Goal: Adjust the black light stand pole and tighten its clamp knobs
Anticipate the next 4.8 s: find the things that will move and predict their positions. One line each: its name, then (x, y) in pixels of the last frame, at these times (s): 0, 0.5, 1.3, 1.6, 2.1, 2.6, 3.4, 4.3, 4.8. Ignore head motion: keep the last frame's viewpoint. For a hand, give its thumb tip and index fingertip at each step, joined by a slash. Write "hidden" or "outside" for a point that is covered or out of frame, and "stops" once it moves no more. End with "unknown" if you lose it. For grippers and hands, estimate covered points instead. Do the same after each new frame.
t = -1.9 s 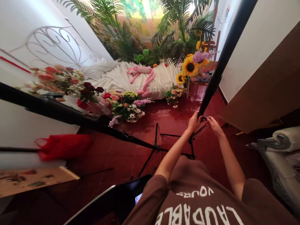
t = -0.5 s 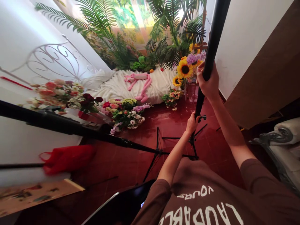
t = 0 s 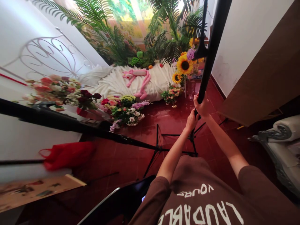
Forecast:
black light stand pole: (203, 88) (203, 87) (204, 87) (203, 86) (187, 122) stops
black light stand pole: (89, 130) (89, 130) (89, 130) (89, 130) (89, 130) (68, 124) (65, 116) (73, 113) (66, 114)
left hand: (198, 114)/(197, 109) (199, 114)/(197, 109) (199, 113)/(197, 110) (198, 116)/(196, 110) (148, 145)/(150, 145) (111, 143)/(104, 136) (102, 141)/(116, 135) (106, 138)/(116, 132) (108, 139)/(115, 131)
right hand: (195, 93)/(196, 92) (201, 110)/(205, 100) (203, 112)/(204, 107) (205, 111)/(204, 110) (184, 126)/(184, 127) (145, 138)/(146, 140) (125, 140)/(127, 141) (92, 141)/(87, 123) (46, 131)/(37, 113)

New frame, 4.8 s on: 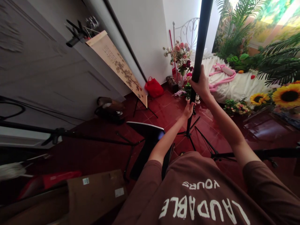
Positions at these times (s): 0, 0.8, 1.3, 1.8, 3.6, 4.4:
black light stand pole: (263, 154) (263, 154) (263, 154) (263, 154) (263, 154) outside
black light stand pole: (196, 75) (196, 76) (195, 78) (195, 79) (203, 96) (203, 96)
left hand: (192, 103)/(195, 101) (195, 106)/(194, 101) (195, 106)/(193, 101) (195, 106)/(193, 102) (188, 150)/(187, 154) (288, 152)/(288, 146)
right hand: (189, 78)/(194, 67) (192, 110)/(197, 106) (193, 111)/(195, 113) (192, 110)/(197, 110) (208, 142)/(209, 144) (290, 170)/(285, 173)

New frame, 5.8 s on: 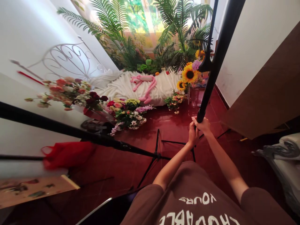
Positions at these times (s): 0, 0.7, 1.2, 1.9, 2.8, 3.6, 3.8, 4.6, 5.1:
black light stand pole: (209, 91) (209, 90) (210, 89) (210, 90) (208, 92) (196, 126) stops
black light stand pole: (94, 138) (94, 138) (94, 138) (94, 138) (94, 138) (58, 129) (61, 129) (63, 129) (60, 129)
left hand: (198, 127)/(196, 120) (200, 113)/(203, 120) (199, 114)/(202, 122) (199, 115)/(202, 122) (194, 144)/(196, 143) (110, 144)/(118, 139) (110, 143)/(118, 141) (116, 144)/(117, 142) (103, 140)/(105, 137)
right hand: (192, 117)/(194, 119) (195, 90)/(197, 99) (207, 122)/(205, 119) (207, 121)/(205, 119) (207, 129)/(205, 127) (151, 150)/(149, 154) (131, 145)/(124, 156) (129, 150)/(133, 149) (128, 162)/(122, 159)

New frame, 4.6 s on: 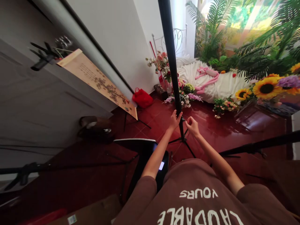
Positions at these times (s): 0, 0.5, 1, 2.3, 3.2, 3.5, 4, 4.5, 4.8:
black light stand pole: (253, 148) (253, 148) (253, 148) (253, 148) (253, 148) outside outside stops
black light stand pole: (175, 86) (175, 86) (174, 85) (176, 87) (182, 105) stops
left hand: (182, 113)/(180, 111) (180, 105)/(180, 103) (178, 94)/(179, 92) (181, 110)/(181, 107) (221, 139)/(222, 142) (260, 145)/(261, 141) (269, 146)/(262, 149) stops
right hand: (186, 122)/(188, 124) (182, 129)/(179, 124) (179, 122)/(182, 118) (181, 117)/(181, 123) (250, 159)/(245, 161) (270, 158)/(263, 155) (265, 157)/(261, 154) (270, 159)/(265, 155) (271, 161)/(266, 156)

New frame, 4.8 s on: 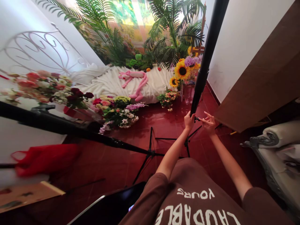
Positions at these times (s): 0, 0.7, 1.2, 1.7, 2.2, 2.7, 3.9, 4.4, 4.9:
black light stand pole: (199, 88) (199, 88) (199, 90) (198, 91) (198, 92) (198, 92) (198, 93) (194, 117) (194, 117)
left hand: (195, 112)/(195, 117) (195, 113)/(195, 117) (196, 114)/(194, 115) (196, 116)/(193, 111) (197, 115)/(196, 115) (197, 115)/(195, 115) (197, 115)/(195, 115) (158, 133)/(161, 134) (87, 147)/(96, 141)
right hand: (202, 120)/(199, 119) (203, 110)/(204, 102) (192, 83)/(197, 72) (187, 108)/(192, 102) (200, 119)/(201, 110) (200, 118)/(200, 114) (198, 115)/(198, 121) (187, 130)/(187, 134) unknown

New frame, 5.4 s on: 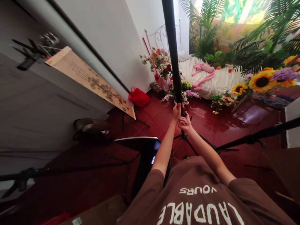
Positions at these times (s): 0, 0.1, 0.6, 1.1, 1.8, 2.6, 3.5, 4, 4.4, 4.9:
black light stand pole: (177, 83) (176, 82) (176, 80) (176, 80) (178, 83) (178, 82) (179, 81) (179, 82) (179, 85) (172, 91)
left hand: (179, 103)/(182, 106) (179, 103)/(182, 106) (179, 103)/(182, 106) (179, 104)/(183, 108) (185, 105)/(182, 101) (184, 104)/(183, 105) (184, 104)/(183, 104) (184, 104)/(182, 104) (180, 113)/(179, 111) (211, 130)/(211, 130)
right hand: (185, 112)/(187, 120) (185, 113)/(187, 119) (183, 117)/(187, 119) (169, 82)/(172, 67) (174, 100)/(175, 92) (180, 116)/(184, 120) (184, 114)/(185, 115) (183, 116)/(183, 115) (207, 128)/(206, 127) (248, 146)/(246, 147)

